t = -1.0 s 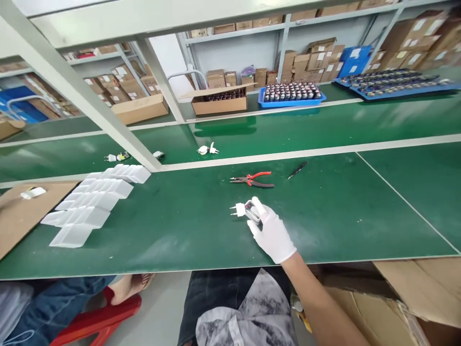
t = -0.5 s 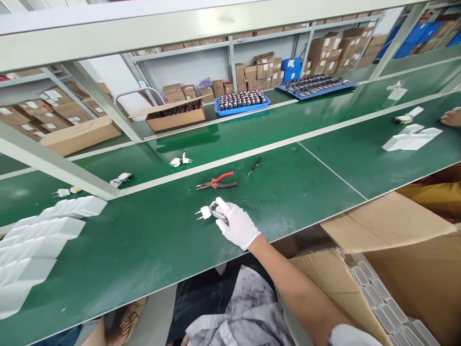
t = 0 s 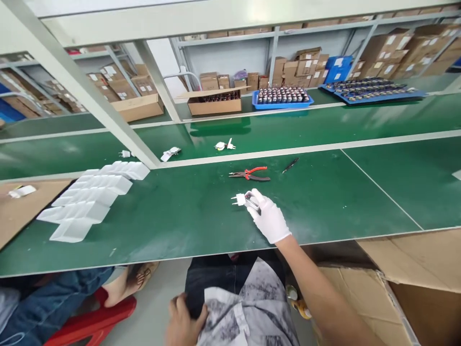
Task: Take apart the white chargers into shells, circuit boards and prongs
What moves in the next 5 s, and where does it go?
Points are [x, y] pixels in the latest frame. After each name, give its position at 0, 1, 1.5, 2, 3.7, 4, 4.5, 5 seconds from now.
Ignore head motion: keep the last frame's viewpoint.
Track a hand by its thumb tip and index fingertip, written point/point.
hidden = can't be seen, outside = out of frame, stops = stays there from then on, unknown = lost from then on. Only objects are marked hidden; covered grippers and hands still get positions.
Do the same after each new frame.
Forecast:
white charger with prongs: [246, 200] [258, 132] [274, 126] stops
green circuit board with prong cap: [220, 146] [220, 146] [220, 146] [242, 127] [170, 189] [200, 194] [231, 200] [231, 208]
white charger shell: hidden hidden hidden hidden [76, 216] [152, 204] [198, 204] [216, 203]
right hand: [252, 210]/[253, 192] [274, 140]/[278, 137] [255, 142]/[258, 132] [258, 149]/[261, 145] [230, 204]/[225, 188] [225, 212]/[227, 195] [229, 207]/[237, 194] [216, 198]/[217, 180]

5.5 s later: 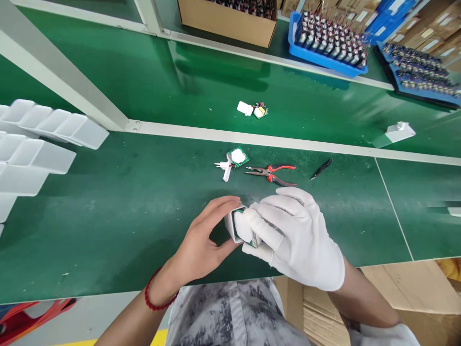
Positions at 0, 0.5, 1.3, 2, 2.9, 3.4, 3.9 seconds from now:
green circuit board with prong cap: [243, 226] [246, 227] [242, 225] [244, 224] [244, 217] [295, 217] [265, 195]
white charger shell: [235, 225] [239, 225] [237, 225] [240, 225] [243, 220] [275, 218] [261, 206]
left hand: [238, 234]/[243, 204] [235, 233]/[247, 206] [248, 236]/[243, 210] [246, 233]/[244, 210] [238, 242]/[239, 209] [223, 254]/[225, 231] [223, 254]/[227, 237]
right hand: [242, 240]/[245, 215] [248, 230]/[242, 214] [243, 229]/[234, 203] [243, 225]/[236, 201] [245, 238]/[237, 226] [282, 227]/[272, 215] [277, 203]/[272, 192]

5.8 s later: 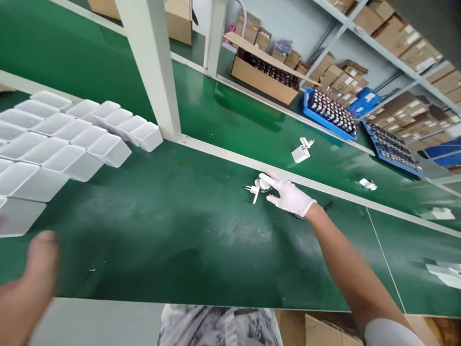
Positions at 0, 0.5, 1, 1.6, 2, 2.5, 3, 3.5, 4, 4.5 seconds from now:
green circuit board with prong cap: [264, 184] [274, 204] [298, 248] [279, 231] [283, 232] [289, 241] [289, 242] [289, 242] [267, 236] [267, 242]
white charger shell: [19, 217] [71, 237] [246, 239] [249, 241] [261, 239] [268, 240] [270, 241] [268, 243] [260, 238] [266, 245]
right hand: [269, 196]/[258, 175] [272, 218]/[266, 195] [297, 238]/[283, 212] [297, 235]/[289, 200] [305, 244]/[302, 198] [298, 264]/[329, 222] unknown

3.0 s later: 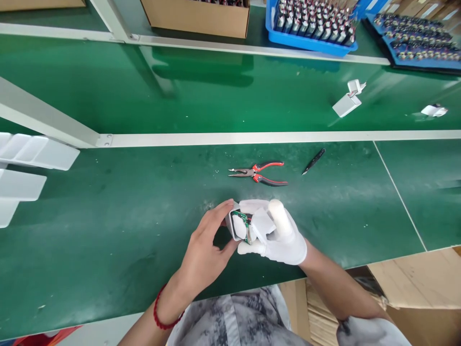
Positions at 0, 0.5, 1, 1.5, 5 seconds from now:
green circuit board with prong cap: [243, 226] [241, 227] [232, 219] [246, 221] [251, 99]
white charger shell: [236, 224] [236, 226] [231, 222] [241, 226] [251, 106]
left hand: [231, 232]/[235, 205] [233, 234]/[237, 206] [235, 229]/[224, 207] [239, 235]/[224, 218] [186, 295]/[192, 279]

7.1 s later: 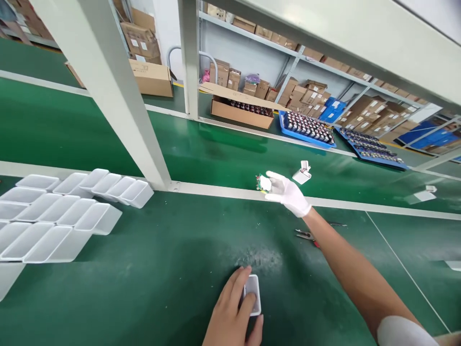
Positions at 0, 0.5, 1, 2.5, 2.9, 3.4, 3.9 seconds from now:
green circuit board with prong cap: [264, 184] [292, 248] [296, 281] [267, 299] [260, 294] [257, 293] [245, 279]
white charger shell: [251, 295] [255, 293] [274, 283] [260, 295] [263, 294] [260, 294] [260, 285]
left hand: [251, 310]/[256, 303] [258, 303]/[253, 268] [281, 294]/[278, 267] [282, 314]/[277, 278] [284, 309]/[281, 274] [275, 306]/[279, 275] [284, 303]/[267, 265]
right hand: [259, 195]/[262, 174] [331, 287]/[305, 233] [333, 323]/[318, 269] [317, 323]/[319, 294] [312, 314]/[304, 306] [306, 310]/[294, 293] [313, 326]/[317, 284]

